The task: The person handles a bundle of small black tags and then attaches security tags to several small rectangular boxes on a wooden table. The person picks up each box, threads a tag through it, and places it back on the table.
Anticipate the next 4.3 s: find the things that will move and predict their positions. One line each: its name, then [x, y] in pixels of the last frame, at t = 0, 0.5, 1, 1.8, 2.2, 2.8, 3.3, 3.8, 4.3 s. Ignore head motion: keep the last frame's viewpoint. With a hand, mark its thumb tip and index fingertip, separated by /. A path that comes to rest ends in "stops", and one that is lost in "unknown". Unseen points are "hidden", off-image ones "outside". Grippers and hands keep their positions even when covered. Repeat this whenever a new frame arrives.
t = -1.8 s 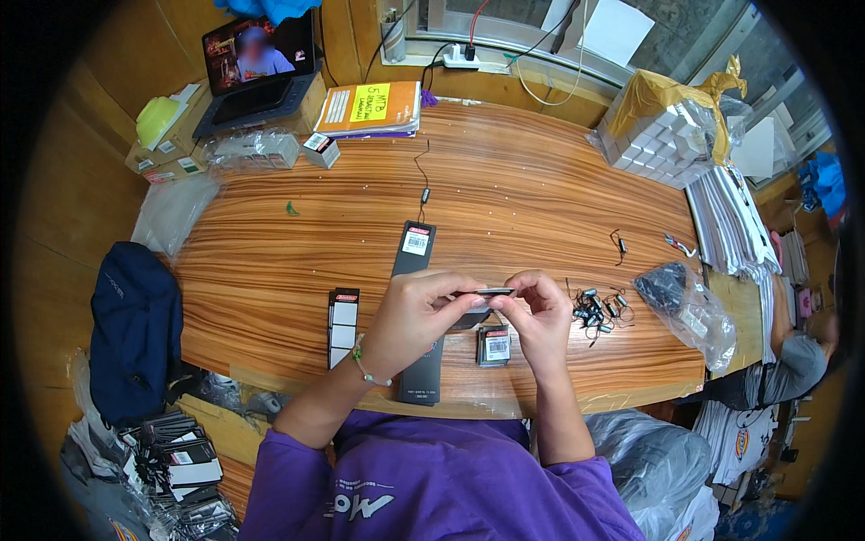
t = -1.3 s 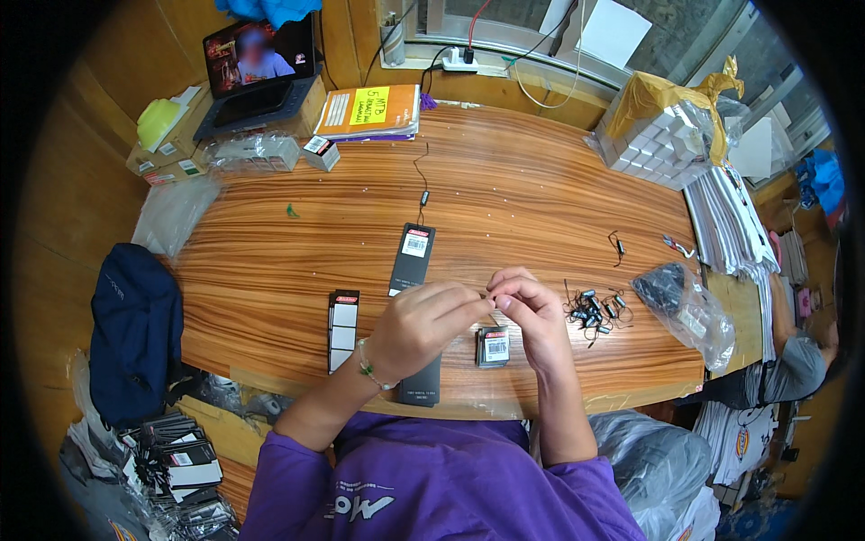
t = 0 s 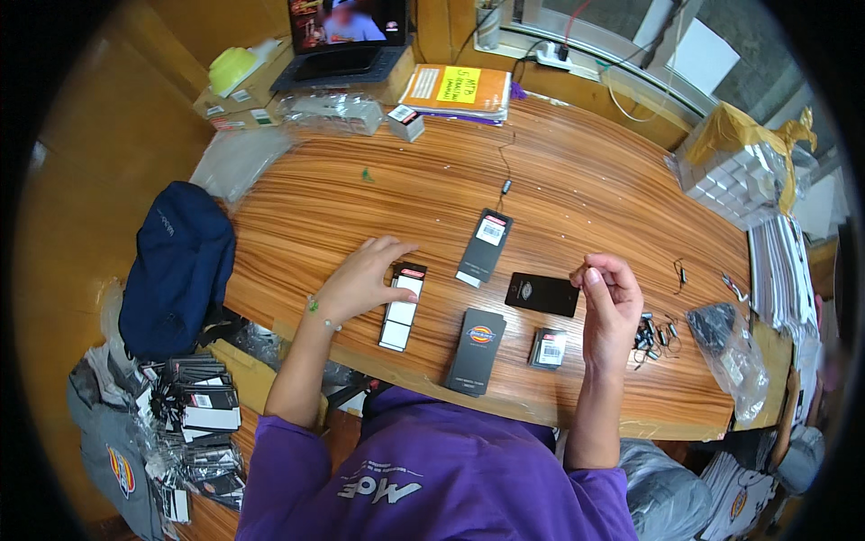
black hang tag with barcode label: [543, 293] [505, 291] [542, 291] [544, 313] [470, 261] [558, 294] [564, 314] [544, 299] [546, 322]
black cord with plastic seal: hidden hidden hidden hidden hidden [562, 318] [551, 305] [548, 291] [544, 293]
white paneled strip tag: [401, 304] [439, 292] [543, 299] [528, 269] [521, 254] [568, 296] [577, 314] hidden hidden
white paneled strip tag: hidden [409, 236] [412, 262] stops
left hand: [417, 298]/[416, 251] [438, 279]/[440, 253] [531, 303]/[534, 284] [555, 312]/[560, 296] [551, 318]/[569, 311] [524, 298]/[537, 302] [547, 319]/[548, 296] [540, 300]/[549, 279] [534, 297]/[547, 282]
right hand: [587, 272]/[589, 257] [533, 294]/[543, 269] [552, 301]/[568, 282] [571, 301]/[585, 281] [586, 300]/[578, 294] [668, 289]/[658, 282] [656, 282]/[646, 275] [569, 306]/[584, 281] [572, 311]/[588, 287]

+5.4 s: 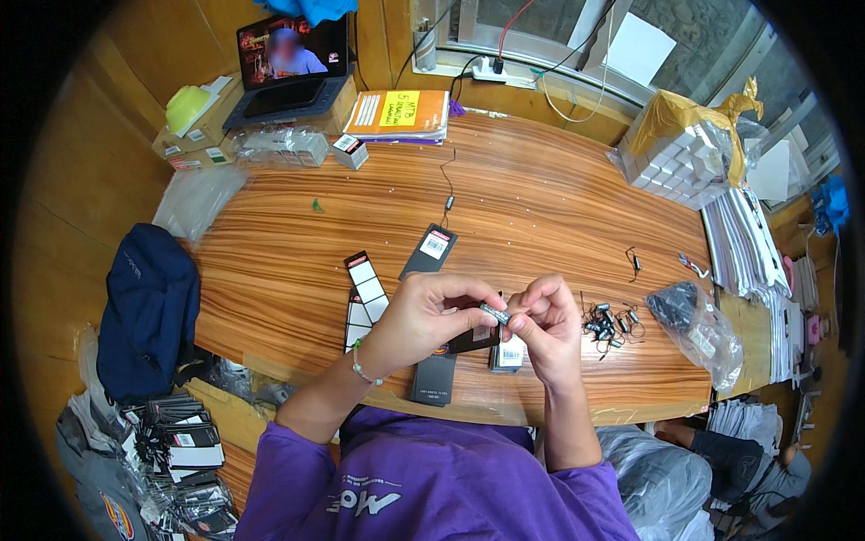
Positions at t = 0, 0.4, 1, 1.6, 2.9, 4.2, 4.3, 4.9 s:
black hang tag with barcode label: [474, 337] [478, 338] [490, 309] [500, 282] [500, 282] [500, 282] [500, 282] [493, 275]
black cord with plastic seal: [495, 314] [500, 314] [504, 266] [520, 321] hidden hidden hidden hidden
left hand: [491, 317]/[501, 306] [494, 318]/[505, 301] [500, 267]/[510, 264] [516, 322]/[521, 318] [520, 327]/[520, 328] [521, 330]/[520, 332] [521, 330]/[520, 331] [520, 318]/[524, 316]
right hand: [510, 318]/[528, 302] [517, 318]/[528, 300] [553, 272]/[551, 267] [561, 270]/[558, 268] [552, 268]/[545, 271] stops

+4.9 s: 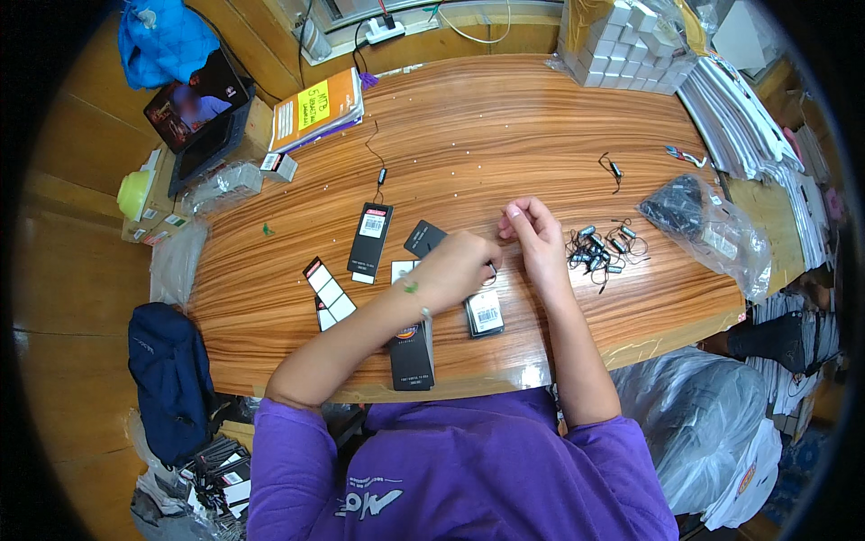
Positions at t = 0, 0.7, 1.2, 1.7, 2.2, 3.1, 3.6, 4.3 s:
black hang tag with barcode label: [428, 241] [465, 232] [416, 229] [421, 234] [430, 232] [433, 234] [431, 235] [459, 242]
white paneled strip tag: [404, 272] [439, 264] [413, 277] [390, 288] [391, 285] [400, 286] [398, 286] [434, 273]
left hand: [490, 272]/[495, 268] [461, 226]/[468, 215] [481, 252]/[481, 246] [481, 264]/[481, 258] [476, 263]/[476, 256] [476, 265]/[472, 263] [475, 267]/[472, 261] [451, 227]/[453, 228]
right hand: [509, 208]/[505, 211] [508, 206]/[505, 210] [499, 227]/[498, 225] [494, 226]/[495, 224] [493, 224]/[494, 222] [491, 225]/[492, 224] stops

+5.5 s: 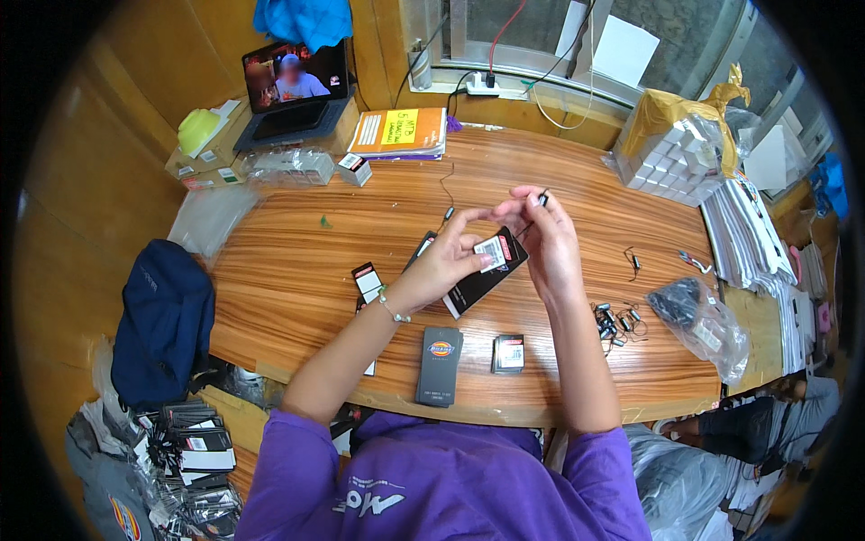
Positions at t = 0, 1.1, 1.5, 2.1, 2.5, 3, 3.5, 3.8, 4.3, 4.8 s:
black hang tag set with barcode label and cord: [422, 249] [424, 266] [424, 264] [446, 262] [447, 271] stops
black cord with plastic seal: [542, 200] [493, 218] stops
white paneled strip tag: [453, 308] [468, 307] [469, 307] [472, 303] [473, 300] [472, 300] [479, 300] [490, 301] hidden hidden
left hand: [490, 256]/[489, 217] [423, 255]/[433, 242] [411, 262]/[418, 247] [445, 275]/[450, 248] [448, 282]/[452, 252] [448, 283]/[456, 254] [449, 284]/[466, 244] [449, 283]/[466, 243] [453, 282]/[458, 247] [449, 288]/[455, 254]
right hand: [535, 193]/[514, 192] [491, 173]/[489, 183] [493, 161]/[496, 164] [485, 269]/[483, 243] [482, 262]/[478, 241] [481, 279]/[479, 259] [479, 282]/[479, 260] [485, 282]/[486, 264] [481, 295]/[483, 257] [480, 299]/[490, 262]

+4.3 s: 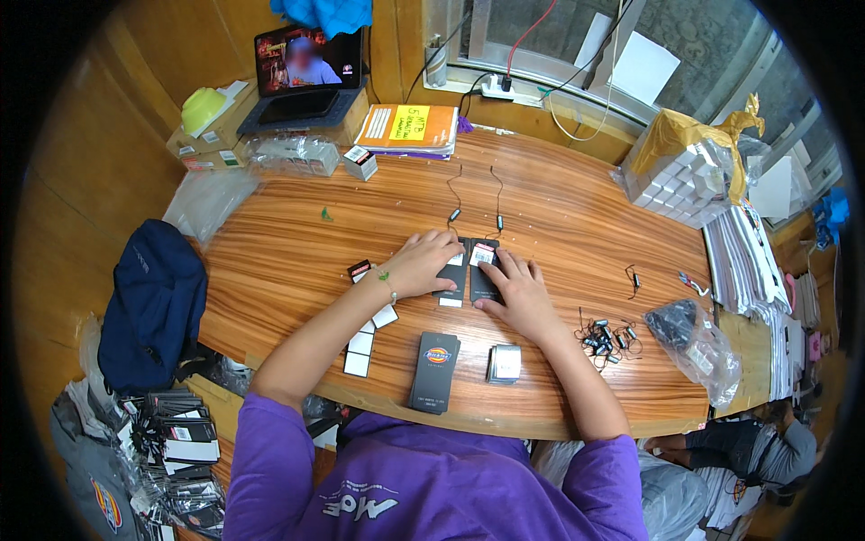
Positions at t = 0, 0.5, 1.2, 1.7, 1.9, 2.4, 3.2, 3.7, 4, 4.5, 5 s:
white paneled strip tag: [377, 304] [377, 304] [377, 304] [377, 304] [377, 304] [377, 304] [367, 294] [361, 329] stops
black hang tag with logo: [435, 371] [435, 371] [435, 371] [435, 371] [435, 371] [435, 371] [435, 371] [435, 371] [436, 367] [435, 377] [488, 364]
small barcode tag: [506, 362] [506, 362] [506, 362] [506, 362] [506, 362] [506, 362] [506, 362] [506, 362] [505, 363] [498, 374] [483, 357]
left hand: [454, 286]/[460, 251] [449, 292]/[457, 258] [444, 200]/[450, 183] [458, 193]/[460, 172] [463, 191]/[466, 170] [422, 217]/[426, 196] [364, 265]/[358, 259] [414, 364]/[415, 305] [436, 377]/[436, 327] [426, 353]/[428, 339] [464, 354]/[468, 346]
right hand: [480, 303]/[486, 263] [479, 306]/[492, 269] [503, 201]/[507, 187] [501, 199]/[501, 183] [498, 202]/[499, 183] [497, 197]/[512, 175] [558, 311]/[557, 292] [522, 359]/[530, 330] [511, 372]/[518, 346] [501, 371]/[507, 351] [488, 357]/[499, 334]

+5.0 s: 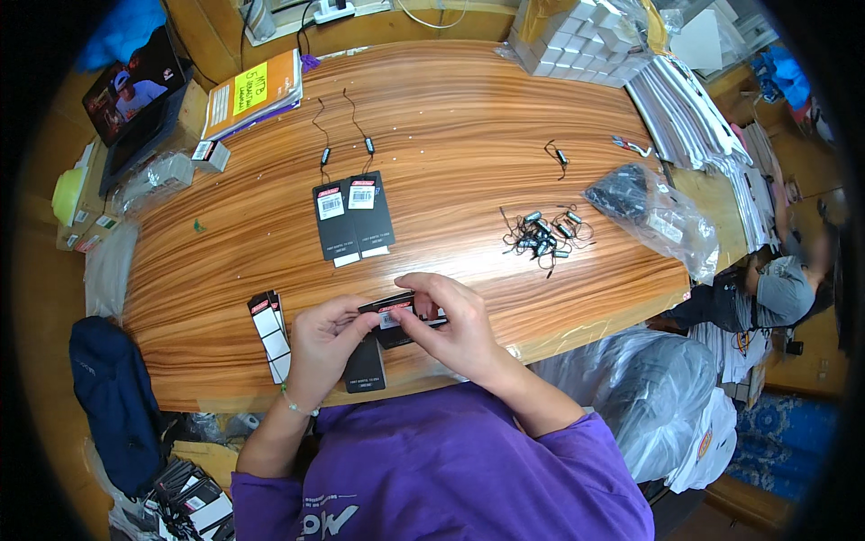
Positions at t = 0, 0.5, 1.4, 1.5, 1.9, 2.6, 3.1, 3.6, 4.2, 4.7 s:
black hang tag with logo: [401, 322] [389, 314] [419, 313] [423, 317] [391, 286] [362, 248] [366, 250] [364, 248] [371, 256] [374, 253]
small barcode tag: [393, 315] [379, 298] [421, 304] [425, 308] [395, 279] [364, 242] [367, 247] [364, 246] [371, 253] hidden
black cord with plastic seal: hidden [562, 253] [408, 264] [411, 266] [402, 246] [389, 247] [387, 239] [384, 240] [388, 233] [390, 233]
left hand: [374, 318]/[376, 307] [362, 296]/[357, 277] [414, 295]/[423, 285] [417, 300]/[426, 290] [387, 275]/[391, 261] [359, 248]/[351, 229] [365, 251]/[363, 244] [365, 255]/[364, 251] [371, 265]/[369, 256] [366, 270]/[371, 261]
right hand: [401, 312]/[401, 282] [568, 259]/[570, 252] [508, 222]/[478, 212] [497, 238]/[478, 208] [494, 172]/[497, 170] [388, 250]/[398, 250] [390, 244]/[401, 245] [387, 248]/[396, 245] [385, 252]/[396, 249] [395, 253]/[393, 247]

